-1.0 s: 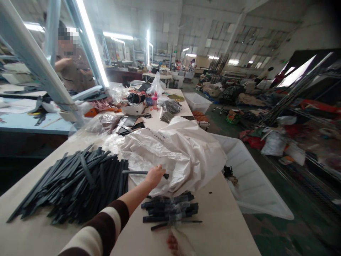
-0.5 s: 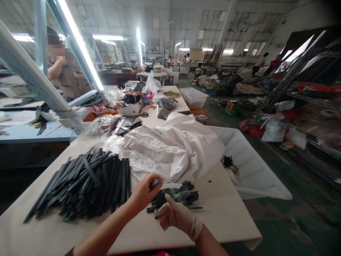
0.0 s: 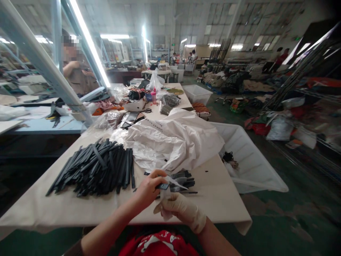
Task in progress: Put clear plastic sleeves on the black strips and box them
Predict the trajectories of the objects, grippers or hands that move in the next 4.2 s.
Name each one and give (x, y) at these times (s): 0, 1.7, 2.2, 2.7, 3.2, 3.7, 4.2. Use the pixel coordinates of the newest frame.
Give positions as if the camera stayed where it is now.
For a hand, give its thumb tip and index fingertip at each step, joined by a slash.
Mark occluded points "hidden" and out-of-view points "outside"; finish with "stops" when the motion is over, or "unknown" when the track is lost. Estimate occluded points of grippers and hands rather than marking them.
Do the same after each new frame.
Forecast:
black strip bundle: (161, 187) (184, 199) (173, 176) (169, 173) hidden hidden hidden
bunch of black strips: hidden hidden hidden hidden hidden (125, 165) (141, 175)
clear plastic sleeve: (169, 186) (182, 201) (175, 176) (173, 172) hidden hidden hidden
clear plastic sleeve: hidden hidden hidden hidden (155, 181) (181, 173) (180, 162)
left hand: (158, 187)/(167, 186) (176, 207)/(174, 219) (162, 172)/(162, 173) (158, 161)/(161, 162) (147, 178)/(150, 171) (127, 168)/(126, 165) (147, 178)/(144, 181)
right hand: (162, 201)/(158, 208) (190, 192)/(178, 189) (176, 190)/(170, 200) (166, 185)/(160, 201) (155, 189)/(156, 196) (182, 172)/(183, 182) (181, 157)/(179, 164)

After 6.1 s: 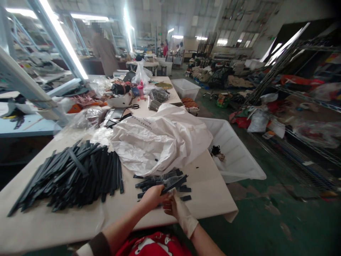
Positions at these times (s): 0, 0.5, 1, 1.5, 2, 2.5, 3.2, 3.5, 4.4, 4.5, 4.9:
bunch of black strips: (164, 191) (137, 168) (144, 160) (155, 158) (145, 159) (152, 158) (153, 184) (152, 189) (151, 194) (156, 194) (153, 192)
clear plastic sleeve: hidden hidden hidden hidden (167, 151) (172, 151) (176, 168) (178, 168) (182, 188) (181, 186) (174, 183)
large white plastic bag: (161, 140) (161, 140) (163, 137) (169, 138) stops
left hand: (167, 195)/(166, 195) (138, 169)/(139, 171) (146, 161)/(147, 161) (159, 159)/(159, 161) (149, 160)/(149, 163) (158, 159)/(157, 161) (159, 182)/(158, 188) (158, 194)/(155, 198) (162, 197)/(158, 199) (164, 196)/(159, 200) (158, 195)/(156, 198)
right hand: (172, 188)/(164, 197) (157, 160)/(154, 163) (169, 146)/(171, 144) (178, 146)/(180, 147) (162, 146)/(165, 150) (172, 151)/(173, 160) (176, 164)/(175, 170) (177, 161)/(176, 168) (184, 179)/(173, 182) (180, 179)/(172, 180) (176, 174)/(168, 174)

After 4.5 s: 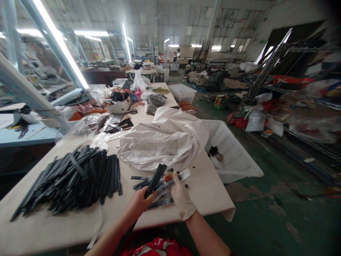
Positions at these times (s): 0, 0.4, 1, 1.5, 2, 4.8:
bunch of black strips: (150, 190) (148, 189) (150, 183) (150, 153) (150, 149) (149, 170)
clear plastic sleeve: (173, 182) (167, 180) (161, 181) hidden hidden hidden
left hand: (157, 192)/(153, 196) (152, 192)/(151, 195) (155, 185)/(154, 187) (155, 152)/(154, 154) (154, 149)/(154, 152) (159, 162)/(157, 166)
right hand: (172, 175)/(165, 177) (169, 170)/(162, 171) (164, 179)/(157, 182) (168, 170)/(164, 173) (157, 156)/(159, 151) (175, 164)/(171, 168)

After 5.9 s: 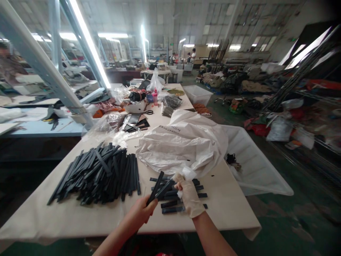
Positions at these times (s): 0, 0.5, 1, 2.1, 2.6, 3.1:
bunch of black strips: (150, 200) (156, 200) (154, 196) (180, 175) (185, 176) (177, 183)
bunch of clear plastic sleeves: (186, 174) (184, 182) (193, 176) (205, 189) (208, 171) (197, 176)
left hand: (160, 200)/(156, 207) (162, 199)/(160, 207) (164, 194)/(162, 199) (184, 176)/(185, 177) (189, 179)/(186, 184) (185, 182)/(183, 185)
right hand: (178, 174)/(182, 185) (173, 184)/(176, 194) (178, 185)/(177, 194) (208, 177)/(201, 176) (201, 170)/(199, 176) (188, 179)/(189, 186)

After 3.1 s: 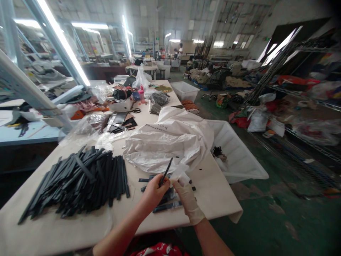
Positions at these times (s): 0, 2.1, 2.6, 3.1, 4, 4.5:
bunch of black strips: (160, 184) (181, 201) (169, 176) (162, 177) (162, 177) hidden
bunch of black strips: hidden hidden hidden (127, 173) (112, 174) (128, 192)
bunch of clear plastic sleeves: (181, 175) (180, 209) (195, 190) (185, 173) (175, 174) (174, 175)
left hand: (169, 182)/(168, 186) (172, 202)/(170, 210) (170, 174)/(168, 178) (177, 179)/(176, 178) (120, 177)/(120, 177) (137, 199)/(139, 206)
right hand: (172, 179)/(174, 186) (183, 192)/(177, 197) (195, 176)/(190, 176) (179, 176)/(176, 177) (169, 174)/(170, 177) (171, 171)/(171, 174)

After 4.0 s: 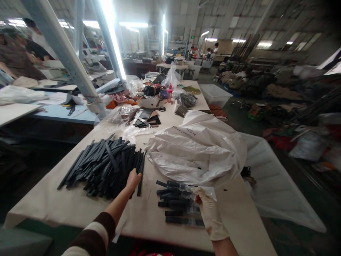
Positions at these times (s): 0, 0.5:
bunch of black strips: (137, 171) (177, 220)
left hand: (142, 173)/(141, 173) (167, 213)/(166, 221)
right hand: (198, 190)/(197, 192) (206, 190)/(203, 192)

